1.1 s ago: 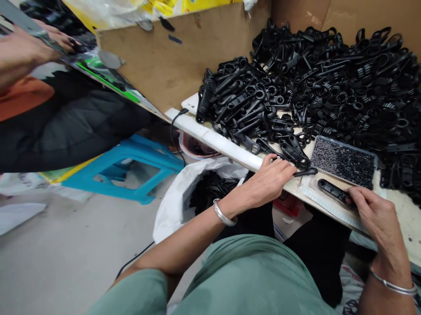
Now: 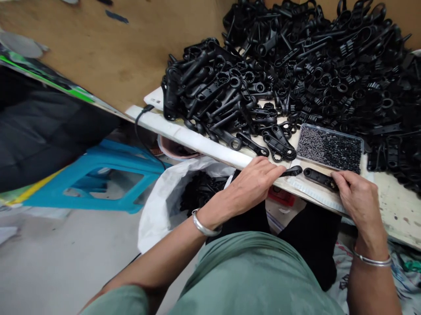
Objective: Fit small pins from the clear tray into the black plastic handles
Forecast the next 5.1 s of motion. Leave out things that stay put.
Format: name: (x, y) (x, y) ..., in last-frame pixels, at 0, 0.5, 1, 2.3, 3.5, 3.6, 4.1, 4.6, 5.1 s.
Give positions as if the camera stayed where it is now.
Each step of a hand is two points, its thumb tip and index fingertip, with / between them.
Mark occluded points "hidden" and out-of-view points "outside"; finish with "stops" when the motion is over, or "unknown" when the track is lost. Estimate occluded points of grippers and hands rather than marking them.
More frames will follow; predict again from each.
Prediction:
black plastic handle: (291, 171) (285, 169) (288, 170) (274, 164) stops
left hand: (269, 173)/(282, 176) (267, 162)/(278, 166) (286, 173)/(281, 167) (312, 176)/(311, 180) (306, 151)/(303, 163) (308, 146)/(304, 159) (313, 144)/(310, 156) (319, 151)/(323, 152) (334, 171)/(328, 165)
right hand: (333, 173)/(329, 177) (327, 190)/(327, 175) (334, 191)/(332, 180) (330, 191)/(326, 194) (335, 156)/(331, 153) (335, 156)/(331, 155) (341, 157)/(336, 156) (336, 162)/(338, 157) (343, 173)/(343, 169)

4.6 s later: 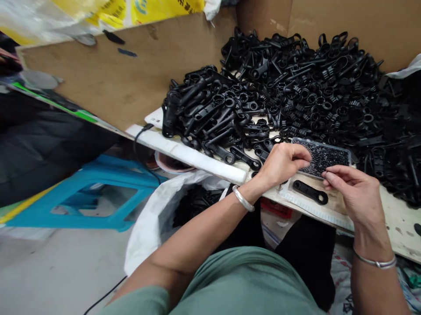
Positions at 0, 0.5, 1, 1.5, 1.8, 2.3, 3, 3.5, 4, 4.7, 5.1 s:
black plastic handle: (310, 192) (310, 192) (310, 192) (310, 192) (310, 192) (310, 192) (310, 192) (315, 195) stops
left hand: (308, 163)/(311, 165) (320, 183)/(314, 178) (329, 194)/(317, 187) (329, 194)/(316, 190) (328, 197)/(316, 194) (322, 194)/(318, 199) (316, 199)/(323, 199) (303, 185)/(306, 189) (312, 193)/(308, 196) (310, 199)/(313, 200) (313, 203)/(316, 202)
right hand: (324, 174)/(326, 169) (329, 184)/(330, 181) (330, 194)/(331, 188) (323, 196)/(326, 192) (321, 195)/(324, 192) unknown

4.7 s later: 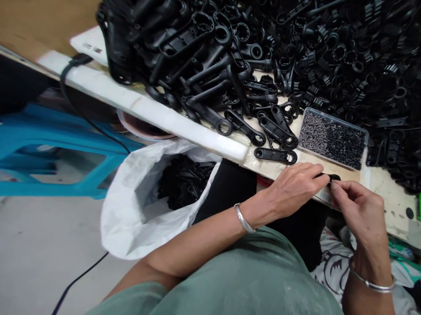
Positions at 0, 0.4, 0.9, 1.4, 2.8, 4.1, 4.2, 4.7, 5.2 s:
black plastic handle: (276, 156) (276, 156) (276, 156) (276, 156) (287, 159) (309, 173) stops
left hand: (319, 184)/(320, 184) (321, 188)/(322, 186) (321, 182)/(321, 185) (322, 185)/(330, 184) (282, 160)/(279, 159) (321, 132)/(313, 145) (321, 133)/(311, 146) (317, 129)/(325, 136) (326, 147)/(339, 137)
right hand: (332, 184)/(329, 187) (332, 183)/(330, 187) (332, 182)/(331, 191) (338, 188)/(349, 178) unknown

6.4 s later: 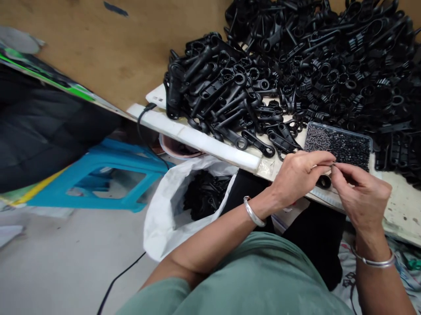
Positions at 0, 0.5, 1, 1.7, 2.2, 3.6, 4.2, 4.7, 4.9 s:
black plastic handle: (322, 181) (319, 180) (317, 179) (315, 178) (314, 177) (318, 168) (311, 166) (313, 162) (310, 166)
left hand: (328, 165)/(335, 162) (307, 179)/(313, 178) (304, 179)/(313, 181) (306, 184)/(314, 187) (305, 183)/(314, 188) (313, 182)/(314, 184) (301, 175)/(308, 170) (307, 181)/(313, 177) (306, 184)/(309, 182)
right hand: (336, 168)/(331, 167) (328, 187)/(323, 189) (321, 187)/(323, 194) (323, 181)/(324, 194) (322, 183)/(323, 195) (325, 188)/(322, 185) (320, 183)/(318, 177) (319, 182)/(317, 182) (319, 182)/(317, 183)

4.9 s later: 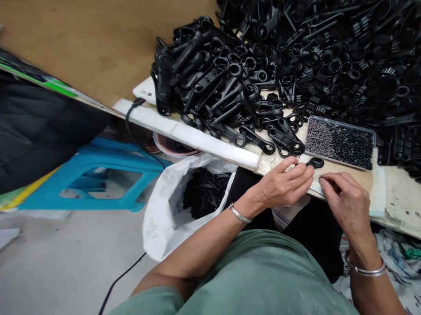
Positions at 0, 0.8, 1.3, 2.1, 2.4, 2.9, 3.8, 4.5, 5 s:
black plastic handle: (313, 163) (326, 179) (335, 182) (335, 182) (335, 182) (335, 182) (335, 182) (326, 180) (334, 181)
small pin: hidden (345, 176) (343, 177) (333, 189) (331, 189) (330, 192) (330, 194) (341, 191) (340, 188)
left hand: (309, 181)/(311, 179) (320, 183)/(320, 177) (305, 167)/(304, 178) (330, 189)/(334, 186) (328, 189)/(334, 188) (329, 196)/(332, 194) (326, 195)/(331, 195) (314, 183)/(315, 186) (323, 177)/(324, 182)
right hand: (321, 178)/(319, 179) (344, 177)/(346, 176) (342, 180)/(343, 179) (334, 193)/(334, 190) (333, 192)/(332, 192) (332, 199)/(329, 196) (332, 199)/(326, 196) (344, 196)/(340, 195) (343, 191)/(339, 191)

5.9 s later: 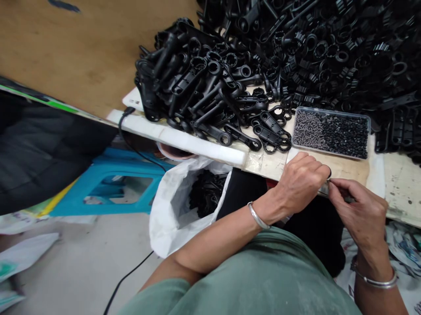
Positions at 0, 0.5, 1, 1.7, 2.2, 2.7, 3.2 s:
black plastic handle: (328, 173) (328, 171) (324, 173) (318, 175) (316, 174) stops
left hand: (323, 169)/(319, 179) (325, 170)/(320, 180) (326, 171)/(320, 179) (311, 180)/(318, 175) stops
right hand: (332, 183)/(328, 184) (329, 181)/(325, 184) (329, 181)/(324, 185) (331, 181)/(326, 182) (323, 182)/(320, 181) (323, 179)/(322, 178) (325, 176)/(324, 180)

